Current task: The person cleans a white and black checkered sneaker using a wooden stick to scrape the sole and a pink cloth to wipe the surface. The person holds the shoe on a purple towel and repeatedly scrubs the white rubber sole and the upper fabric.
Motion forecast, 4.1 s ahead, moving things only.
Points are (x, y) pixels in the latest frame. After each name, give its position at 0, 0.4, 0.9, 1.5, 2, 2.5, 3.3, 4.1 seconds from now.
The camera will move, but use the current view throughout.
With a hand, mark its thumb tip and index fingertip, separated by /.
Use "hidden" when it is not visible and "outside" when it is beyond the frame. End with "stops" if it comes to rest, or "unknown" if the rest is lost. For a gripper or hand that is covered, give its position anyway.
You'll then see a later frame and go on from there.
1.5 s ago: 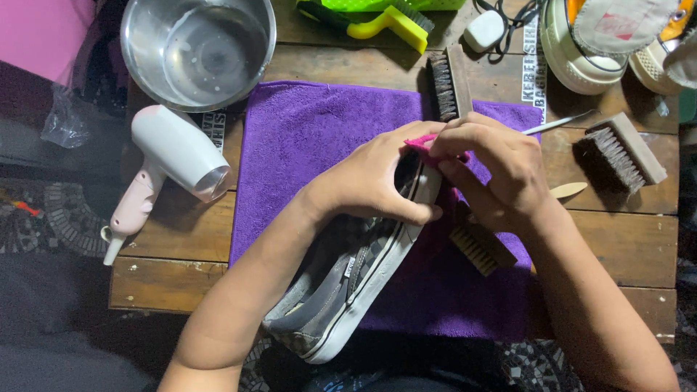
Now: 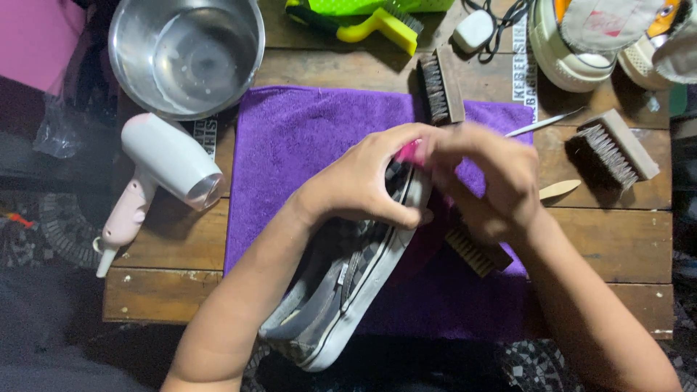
pink cloth: (412, 154) (419, 151) (415, 141) (412, 146) (420, 139) (414, 149) (415, 159) (409, 173)
left hand: (422, 216)/(445, 137) (419, 213)/(441, 129) (420, 211)/(439, 135) (418, 213)/(442, 130) (429, 217)/(430, 82) (426, 217)/(427, 81) (425, 217)/(429, 86) (417, 248)/(437, 130)
right hand: (425, 165)/(419, 155) (424, 162)/(427, 156) (424, 151)/(424, 149) (426, 161)/(422, 152) (439, 156)/(439, 142) (435, 163)/(432, 150) (435, 168)/(431, 156) (424, 198)/(419, 190)

